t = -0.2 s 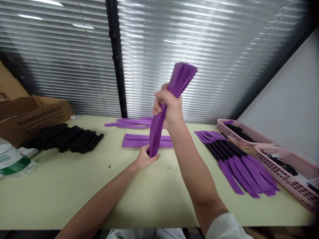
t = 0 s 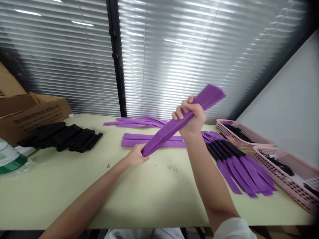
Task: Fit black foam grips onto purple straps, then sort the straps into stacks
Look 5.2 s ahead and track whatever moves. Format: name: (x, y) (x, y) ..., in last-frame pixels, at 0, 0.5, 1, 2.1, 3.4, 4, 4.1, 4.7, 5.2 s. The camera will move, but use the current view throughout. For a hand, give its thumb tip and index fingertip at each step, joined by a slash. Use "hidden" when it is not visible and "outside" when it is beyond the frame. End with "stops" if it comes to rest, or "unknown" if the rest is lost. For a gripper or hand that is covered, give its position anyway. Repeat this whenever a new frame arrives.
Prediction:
bundle of purple straps: (176, 124) (147, 166) (151, 169) stops
left hand: (148, 157)/(148, 154) (141, 180)/(151, 154) (168, 156)/(167, 145) (165, 154)/(165, 145) (164, 152)/(165, 144) (165, 153)/(165, 146) (165, 153)/(165, 146) (165, 152)/(164, 145) (167, 156)/(166, 145)
right hand: (185, 105)/(189, 105) (167, 151)/(172, 151) (167, 145)/(164, 148) (168, 149)/(169, 150) (169, 149)/(168, 146) (167, 152)/(166, 146) (167, 152)/(166, 146) (176, 145)/(170, 147) (167, 152)/(166, 146)

